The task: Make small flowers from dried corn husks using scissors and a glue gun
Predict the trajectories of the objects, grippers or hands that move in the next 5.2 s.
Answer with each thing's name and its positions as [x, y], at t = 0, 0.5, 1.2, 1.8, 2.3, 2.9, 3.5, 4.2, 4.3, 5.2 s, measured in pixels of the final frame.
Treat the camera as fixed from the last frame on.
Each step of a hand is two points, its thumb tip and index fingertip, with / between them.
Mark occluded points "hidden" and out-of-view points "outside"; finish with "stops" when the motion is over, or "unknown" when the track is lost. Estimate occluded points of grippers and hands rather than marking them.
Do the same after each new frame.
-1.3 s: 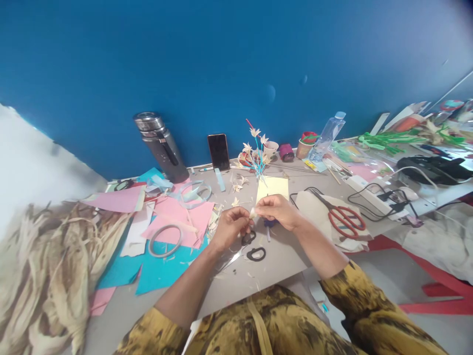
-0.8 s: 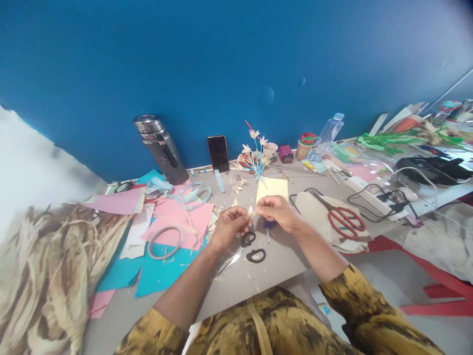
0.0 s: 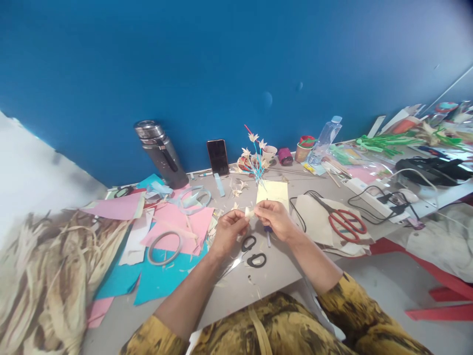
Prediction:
small corn husk flower: [248, 213] [247, 210] [248, 212] [245, 211] [238, 209] [225, 199] [222, 207] [221, 207] [224, 209] [234, 214]
left hand: [250, 218]/[245, 221] [248, 216]/[244, 219] [248, 217]/[243, 219] [246, 216]/[240, 218] [241, 213]/[236, 214] [229, 206]/[224, 210] [224, 211]/[218, 215] [223, 213]/[219, 216] [226, 214]/[222, 217] [236, 218]/[231, 220]
right hand: [253, 210]/[257, 216] [252, 209]/[252, 211] [251, 212]/[255, 217] [250, 211]/[251, 213] [275, 248]/[272, 251] [276, 250]/[272, 254] [250, 211]/[247, 209] [241, 216]/[243, 216] [239, 216]/[242, 217] [246, 216]/[241, 214]

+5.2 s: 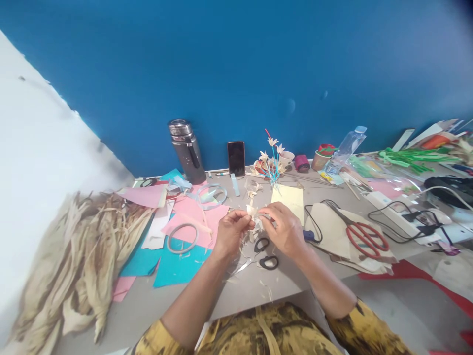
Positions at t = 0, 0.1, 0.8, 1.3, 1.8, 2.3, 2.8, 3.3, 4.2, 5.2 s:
small corn husk flower: [251, 212] [251, 212] [250, 210] [249, 210] [253, 211] [255, 214] [257, 216] [258, 215] [262, 216] [252, 211]
left hand: [253, 216]/[248, 218] [253, 216]/[248, 218] [252, 216]/[247, 220] [249, 215]/[246, 217] [252, 216]/[251, 222] [254, 218]/[253, 222] [257, 221]/[253, 225] [256, 220]/[255, 224] [258, 222]/[256, 226] [252, 217]/[247, 220]
right hand: [263, 215]/[257, 213] [262, 215]/[258, 215] [250, 217]/[253, 220] [248, 217]/[252, 221] [250, 219]/[256, 219] [252, 223]/[256, 218] [255, 226]/[257, 217] [256, 221]/[260, 222] [260, 219]/[263, 224] [295, 212]/[291, 223]

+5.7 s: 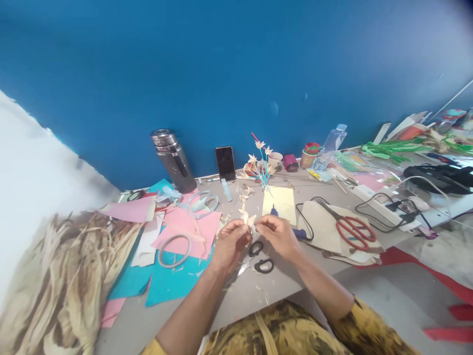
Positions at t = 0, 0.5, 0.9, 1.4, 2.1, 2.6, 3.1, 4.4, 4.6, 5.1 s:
blue hot glue gun: [285, 223] [285, 223] [285, 223] [285, 223] [279, 225] [286, 246] [284, 246] [281, 223] stops
right hand: [259, 226]/[259, 230] [249, 227]/[253, 231] [251, 231]/[255, 232] [251, 230]/[254, 234] [287, 233]/[281, 224] [300, 260]/[285, 244] [293, 256]/[281, 248] [284, 234]/[285, 223] [281, 227]/[279, 223] [257, 228]/[259, 233]

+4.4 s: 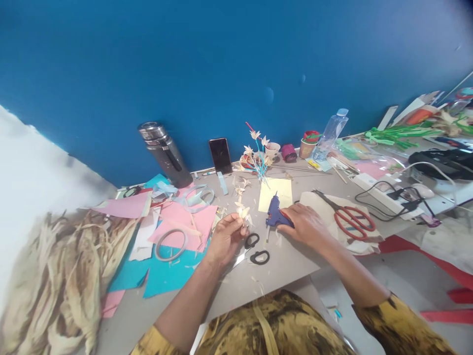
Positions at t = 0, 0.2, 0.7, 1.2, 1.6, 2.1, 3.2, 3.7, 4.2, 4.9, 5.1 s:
small corn husk flower: [243, 214] [244, 214] [247, 216] [248, 217] [248, 217] [247, 216] [249, 217] [249, 220] [252, 223] [252, 222] [255, 219]
left hand: [244, 220]/[239, 223] [245, 222]/[241, 226] [247, 222]/[245, 223] [246, 223]/[245, 225] [249, 223]/[249, 223] [247, 224]/[249, 227] [247, 225]/[247, 231] [248, 226]/[245, 236] [249, 229]/[246, 238] [251, 229]/[247, 239] [253, 225]/[253, 236]
right hand: [280, 226]/[281, 215] [276, 219]/[275, 215] [250, 221]/[253, 226] [248, 221]/[251, 225] [249, 220]/[253, 224] [247, 221]/[252, 226] [247, 224]/[253, 230] [249, 226]/[251, 228] [251, 229]/[254, 229] [251, 227]/[255, 233] [254, 222]/[257, 231]

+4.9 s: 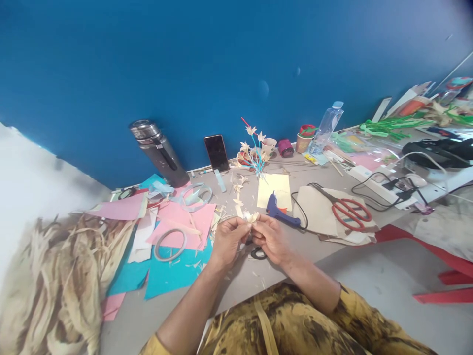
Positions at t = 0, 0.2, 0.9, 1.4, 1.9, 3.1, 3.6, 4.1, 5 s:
left hand: [250, 225]/[246, 236] [252, 221]/[252, 233] [252, 225]/[250, 232] [253, 227]/[250, 234] [248, 223]/[247, 226] [250, 226]/[251, 227] [253, 226]/[252, 227] [255, 225]/[253, 231] [255, 224]/[254, 235]
right hand: [250, 223]/[254, 230] [253, 218]/[256, 227] [254, 220]/[256, 227] [253, 224]/[256, 229] [253, 227]/[255, 234] [250, 228]/[255, 235] [252, 227]/[256, 236] [252, 226]/[258, 236] [255, 227]/[261, 237]

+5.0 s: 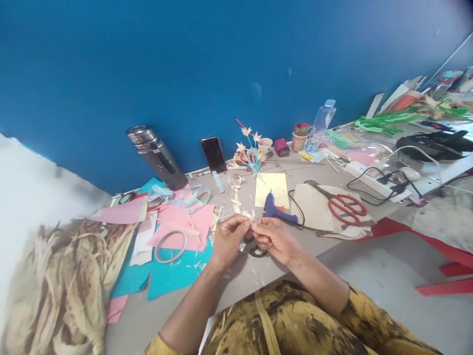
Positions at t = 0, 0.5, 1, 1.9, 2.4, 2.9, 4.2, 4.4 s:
small corn husk flower: [250, 218] [247, 217] [250, 218] [247, 219] [248, 220] [245, 217] [213, 206] [213, 207]
left hand: [252, 222]/[251, 233] [247, 219]/[248, 230] [251, 221]/[252, 232] [249, 220]/[250, 233] [248, 221]/[251, 234] [246, 218]/[247, 230] [217, 208]/[218, 213] [216, 208]/[217, 213]
right hand: [251, 226]/[258, 235] [249, 226]/[255, 235] [250, 226]/[258, 233] [251, 226]/[259, 234] [253, 226]/[259, 234] [252, 220]/[256, 226] [246, 195]/[247, 196] [253, 201]/[252, 201]

